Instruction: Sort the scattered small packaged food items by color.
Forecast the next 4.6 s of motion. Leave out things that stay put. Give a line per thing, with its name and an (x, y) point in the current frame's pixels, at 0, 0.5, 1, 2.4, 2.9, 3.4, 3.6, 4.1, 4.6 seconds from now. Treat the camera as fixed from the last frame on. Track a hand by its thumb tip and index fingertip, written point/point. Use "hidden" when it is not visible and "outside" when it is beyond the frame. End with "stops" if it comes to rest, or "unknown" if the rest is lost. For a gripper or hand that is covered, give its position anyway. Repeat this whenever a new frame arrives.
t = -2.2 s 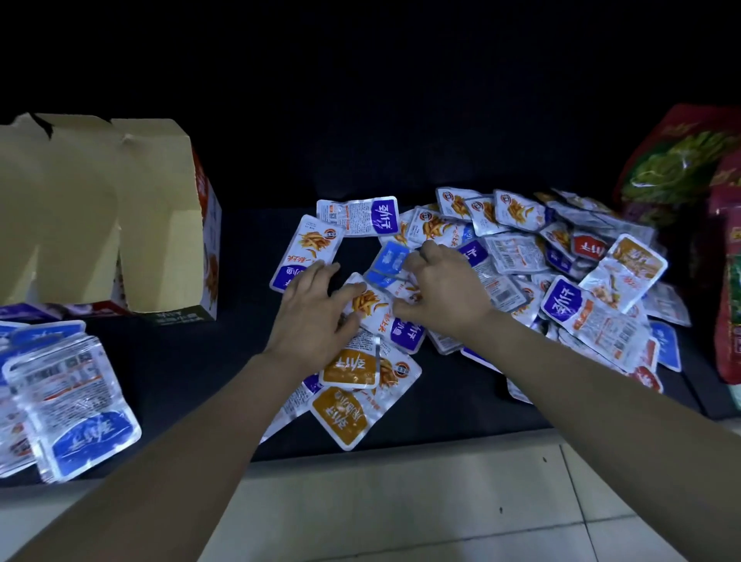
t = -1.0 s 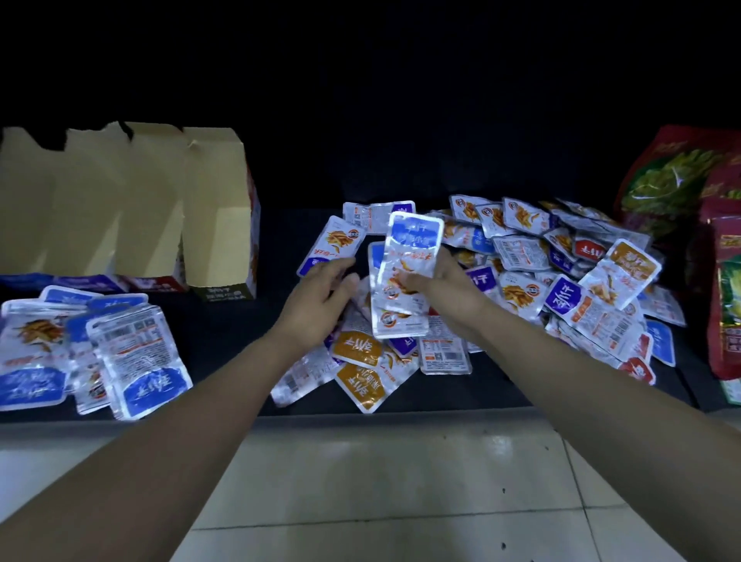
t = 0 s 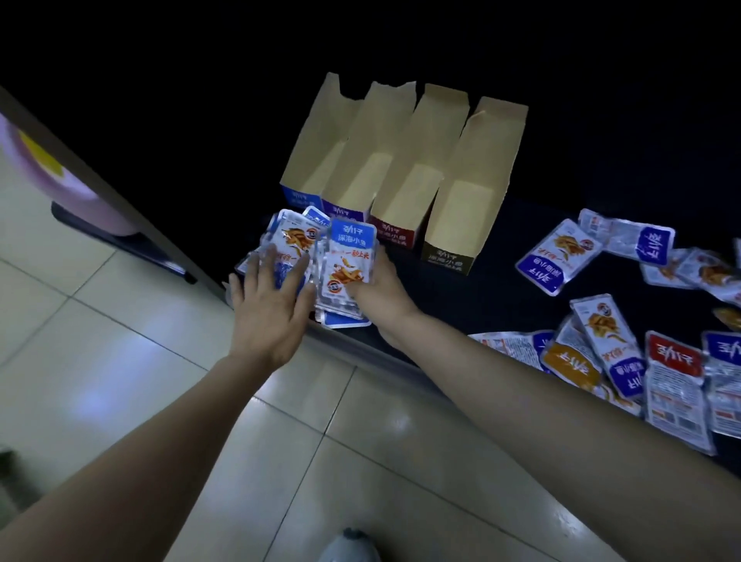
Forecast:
blue-topped snack packets: (347, 264) (317, 241) (333, 267) (347, 290) stops
pile of blue snack packets: (289, 249) (277, 241) (281, 235) (288, 256) stops
purple snack packet: (512, 348) (512, 348) (512, 348) (591, 376) (613, 355) (615, 362) (594, 332) (579, 300) (573, 313)
purple snack packet: (559, 256) (559, 256) (559, 256) (559, 256) (559, 256) (559, 256) (559, 256) (612, 293) (603, 295)
purple snack packet: (726, 382) hidden hidden outside outside outside outside outside (679, 330)
red snack packet: (676, 388) (676, 388) (676, 388) outside outside outside stops
orange snack packet: (565, 403) (565, 403) (565, 403) (565, 403) (647, 410) (652, 416) (660, 407) (695, 429) (695, 429)
orange snack packet: (573, 357) (573, 357) (573, 357) (573, 357) (573, 357) (711, 359) (729, 354) outside outside
left hand: (309, 283)/(300, 252) (290, 255)/(267, 237) (305, 270)/(287, 239) (594, 404)/(609, 346) (597, 375)/(599, 309) (610, 367)/(590, 330) (578, 328)/(558, 303) (572, 317)/(584, 263) (567, 323)/(593, 275)
right hand: (341, 285)/(363, 244) (309, 270)/(319, 233) (347, 277)/(353, 245) (736, 434)/(716, 386) (697, 432)/(703, 373) (677, 381)/(685, 332) (665, 393)/(669, 341) (679, 327)/(672, 296) (673, 325)/(681, 285)

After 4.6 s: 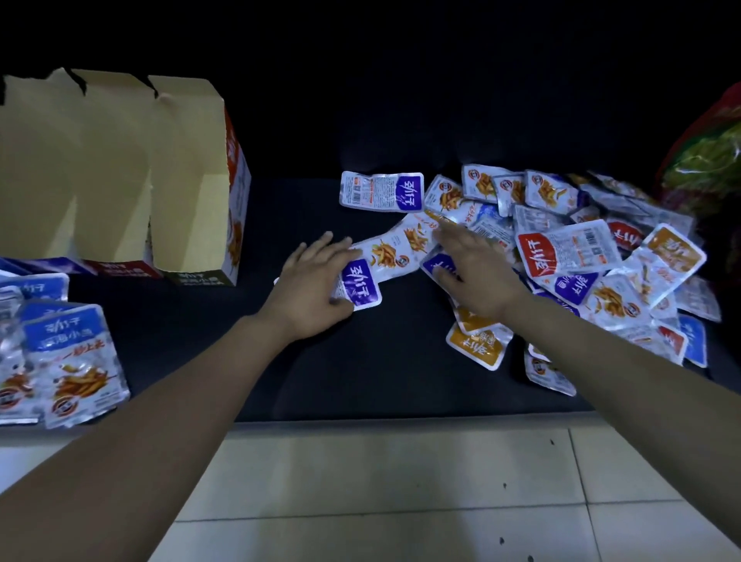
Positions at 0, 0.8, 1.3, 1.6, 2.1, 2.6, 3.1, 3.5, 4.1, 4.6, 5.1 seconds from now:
blue-topped snack packets: (76, 365) (76, 365) (76, 365) (76, 365) (76, 365) (76, 365) (68, 347) (49, 334) (110, 341) stops
pile of blue snack packets: (16, 348) (16, 348) (16, 348) (16, 348) (16, 348) (16, 348) (16, 348) outside outside stops
purple snack packet: (351, 286) (328, 312) (372, 308) (353, 328) (354, 374) (351, 380) (248, 381) (232, 388) (253, 397) stops
purple snack packet: (376, 257) (372, 293) hidden hidden hidden hidden hidden hidden hidden hidden hidden
purple snack packet: (382, 191) (382, 191) (382, 191) (382, 191) (382, 191) (382, 191) (382, 191) (382, 191) (382, 191) (381, 212) (381, 275)
purple snack packet: (449, 264) (431, 314) (397, 350) (361, 372) (382, 389) (362, 391) (280, 388) (234, 386) (288, 396) stops
orange snack packet: (472, 316) (472, 316) (472, 316) (472, 316) (472, 316) (472, 316) (472, 316) (472, 316) (472, 316) (478, 339) (494, 334)
left hand: (350, 298)/(359, 242) (332, 331)/(322, 270) (369, 314)/(369, 257) (379, 353)/(361, 281) (353, 417)/(354, 319) (337, 406)/(338, 343) (160, 392)/(160, 367) (111, 389)/(114, 375) (324, 282)/(331, 258) (387, 239)/(380, 213) (388, 270)/(356, 232)
right hand: (436, 265)/(434, 225) (443, 317)/(427, 271) (426, 353)/(422, 320) (384, 354)/(396, 324) (409, 362)/(414, 308) (372, 396)/(381, 333) (287, 377)/(280, 334) (265, 389)/(258, 340) (404, 278)/(410, 235) (447, 313)/(438, 287) (560, 319)/(569, 285)

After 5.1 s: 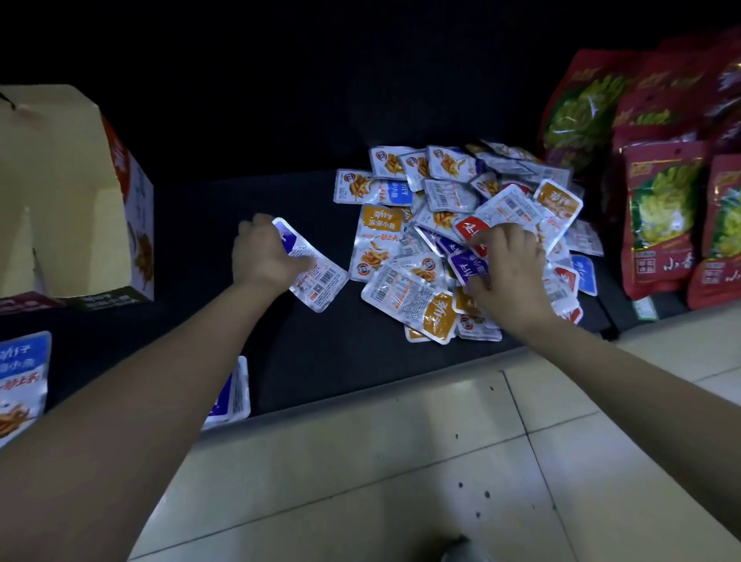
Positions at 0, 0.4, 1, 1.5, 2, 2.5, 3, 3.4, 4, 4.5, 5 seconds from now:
purple snack packet: (308, 264) (359, 266) (360, 311) (259, 339) (181, 356) (213, 324) stops
purple snack packet: (472, 269) (446, 287) (452, 241) (276, 309) (172, 346) (180, 350) stops
red snack packet: (498, 218) (469, 234) (467, 228) (467, 228) (467, 228) (467, 228) (467, 228) (467, 228) (467, 228) (475, 218) (371, 235)
orange snack packet: (410, 302) (410, 302) (410, 302) (410, 302) (410, 302) (410, 302) (411, 275) (386, 257) (347, 267) (342, 268) hidden
left hand: (313, 259)/(275, 226) (342, 238)/(337, 227) (321, 290)/(332, 285) (211, 313)/(228, 308) (86, 336)/(103, 300) (180, 315)/(191, 297) (436, 325)/(452, 293) (417, 295)/(425, 278) (392, 308)/(400, 280) (454, 262)/(467, 235) (380, 256)/(377, 231)
right hand: (474, 276)/(476, 244) (462, 297)/(472, 272) (452, 254)/(467, 232) (296, 306)/(287, 281) (194, 336)/(172, 306) (253, 301)/(243, 275) (492, 324)/(502, 277) (494, 297)/(512, 251) (520, 312)/(546, 258) (516, 306)/(516, 257) (501, 292)/(496, 277)

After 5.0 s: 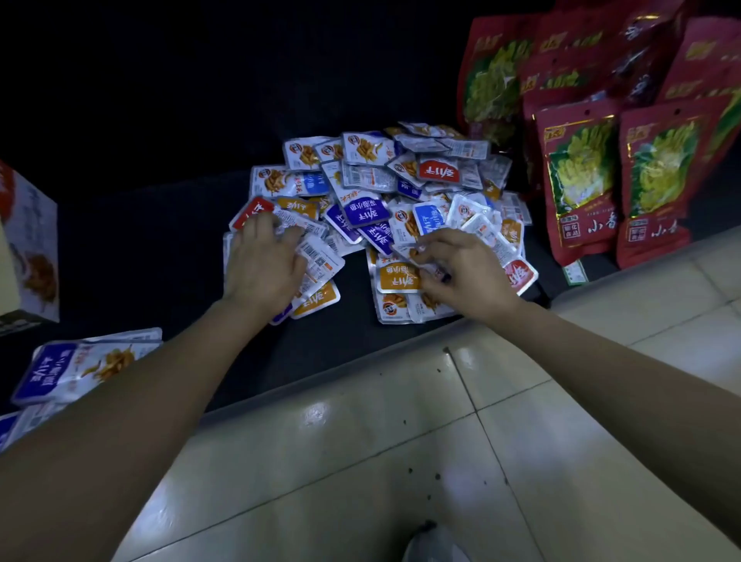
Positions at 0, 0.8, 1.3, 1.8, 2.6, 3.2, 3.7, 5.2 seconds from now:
bunch of purple snack packets: hidden (274, 273) (280, 276) (272, 276) (275, 270) (240, 282) (230, 277) (73, 389)
left hand: (297, 250)/(295, 225) (254, 249)/(239, 242) (247, 250)/(253, 249) (263, 262)/(246, 251) (264, 263)/(245, 247) (224, 269)/(205, 252) (204, 280)/(194, 259) (6, 381)/outside
right hand: (420, 273)/(417, 259) (358, 241)/(355, 191) (315, 249)/(315, 251) (372, 255)/(377, 222) (309, 244)/(298, 228) (286, 264)/(309, 226) (238, 268)/(249, 235) (52, 369)/(47, 316)

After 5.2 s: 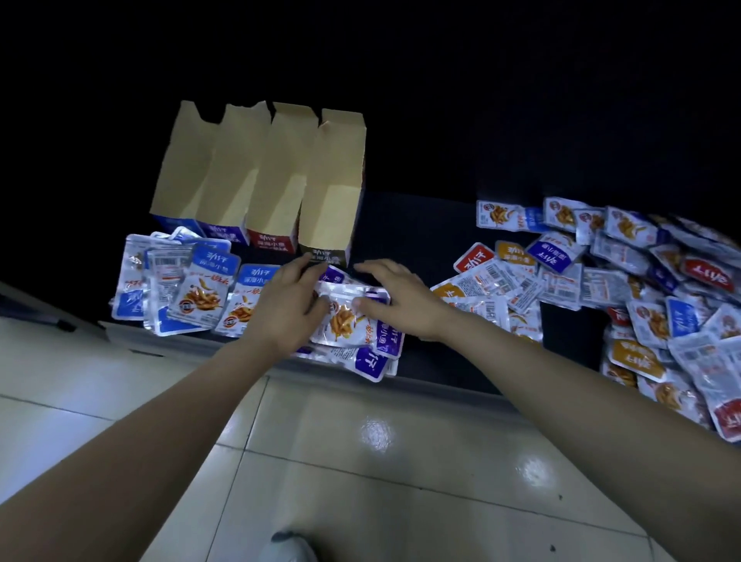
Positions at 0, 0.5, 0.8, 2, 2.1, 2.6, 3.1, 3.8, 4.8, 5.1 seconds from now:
bunch of purple snack packets: (556, 250) (556, 250) (556, 250) (599, 269) (585, 266) (539, 267) (514, 269) (499, 271) (511, 271) (502, 274)
purple snack packet: hidden hidden hidden hidden hidden hidden (592, 283) (580, 292) (533, 291) (522, 293)
blue snack packet: (512, 217) (512, 217) (512, 217) (509, 246) (473, 239) stops
left hand: (326, 293)/(322, 260) (462, 289)/(469, 263) (498, 287)/(495, 271) (542, 275)/(537, 258) (575, 263)/(561, 266) (546, 256)/(535, 248) (516, 256)/(515, 255) (498, 261)/(504, 262) (549, 291)/(534, 276) (539, 290)/(522, 276)
right hand: (354, 298)/(355, 262) (515, 293)/(518, 265) (559, 281)/(548, 269) (611, 280)/(634, 243) (601, 282)/(616, 249) (583, 274)/(610, 238) (597, 280)/(616, 247) (572, 277)/(593, 253) (628, 300)/(639, 271) (642, 305)/(634, 301)

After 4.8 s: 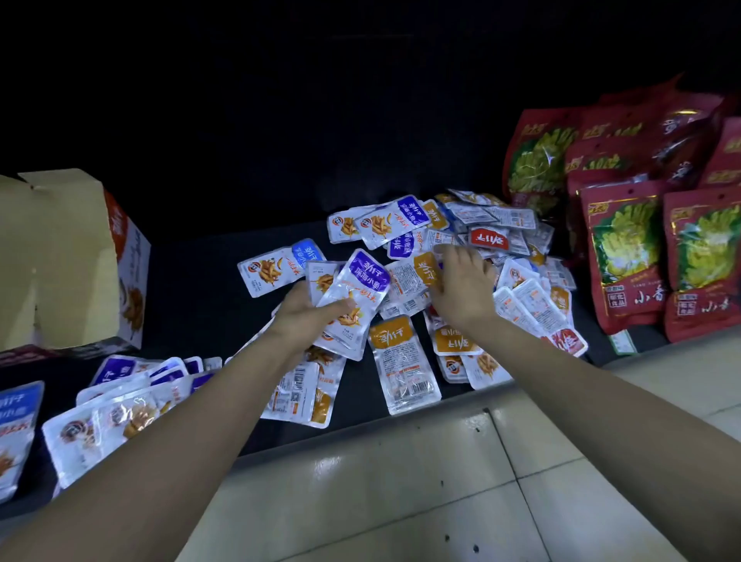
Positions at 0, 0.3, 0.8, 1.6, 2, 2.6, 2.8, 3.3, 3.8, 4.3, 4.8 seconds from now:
red snack packet: (292, 307) (292, 307) (292, 307) (292, 307) (292, 307) (292, 307) (292, 307) (292, 307) (356, 281) (387, 260) (387, 260)
bunch of purple snack packets: (325, 290) (320, 294) (323, 309) (225, 311) (135, 381) (125, 374) (131, 363) (121, 358) stops
purple snack packet: (353, 301) (347, 305) (334, 328) (221, 332) (143, 391) (127, 391) (133, 381) (107, 386) stops
purple snack packet: hidden hidden (348, 297) (232, 311) (141, 375) (129, 370) (133, 355) (123, 354) stops
blue snack packet: (281, 267) (281, 267) (281, 267) (281, 267) (281, 267) (281, 267) (281, 267) (281, 267) (281, 267) (286, 265) (309, 280)
left hand: (357, 301)/(345, 289) (350, 303)/(337, 291) (332, 286)/(346, 293) (180, 316)/(193, 328) (10, 401)/(11, 370) (64, 385)/(60, 358) (55, 361)/(66, 344) (274, 367)/(273, 303) (318, 353)/(298, 296) (310, 302)/(296, 267) (314, 308)/(285, 264)
right hand: (434, 281)/(436, 251) (446, 281)/(441, 279) (366, 338)/(364, 337) (208, 329)/(230, 286) (113, 397)/(109, 337) (105, 402)/(99, 345) (122, 388)/(120, 331) (293, 390)/(297, 320) (379, 337)/(374, 304) (392, 310)/(388, 276) (388, 284)/(394, 269)

